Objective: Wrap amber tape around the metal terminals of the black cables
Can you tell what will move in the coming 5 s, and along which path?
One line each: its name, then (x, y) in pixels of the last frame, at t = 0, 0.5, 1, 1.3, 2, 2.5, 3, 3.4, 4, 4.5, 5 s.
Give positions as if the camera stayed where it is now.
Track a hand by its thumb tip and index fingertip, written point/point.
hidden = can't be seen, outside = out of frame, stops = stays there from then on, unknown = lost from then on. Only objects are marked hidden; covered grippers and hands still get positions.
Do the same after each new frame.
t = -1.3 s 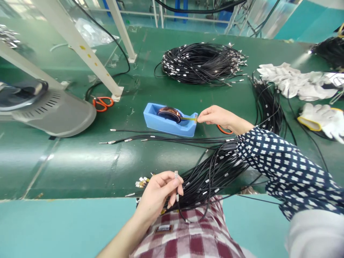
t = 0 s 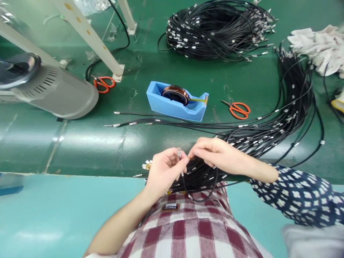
black cable with metal terminal: (184, 183) (184, 181) (188, 185) (189, 185) (189, 187) (190, 187) (185, 186) (184, 187) (185, 186) stops
piece of amber tape: (190, 158) (187, 155) (185, 157) (186, 158) (185, 159) (185, 159) (183, 157) (183, 158) (181, 156) stops
left hand: (189, 157)/(186, 163) (184, 157)/(183, 157) (187, 161)/(185, 149) (189, 162)/(187, 149) (188, 163)/(187, 150) (189, 163)/(188, 151) (182, 157)/(180, 159) (188, 165)/(180, 165) (187, 161)/(179, 166) (185, 161)/(179, 166) (185, 159)/(182, 164)
right hand: (194, 151)/(189, 158) (187, 157)/(191, 158) (185, 159)/(188, 160) (186, 159)/(190, 161) (185, 158)/(190, 161) (184, 158)/(190, 162) (184, 159)/(188, 162) (185, 158)/(187, 161) (185, 154)/(182, 155) (181, 157)/(185, 158) (180, 156)/(183, 159)

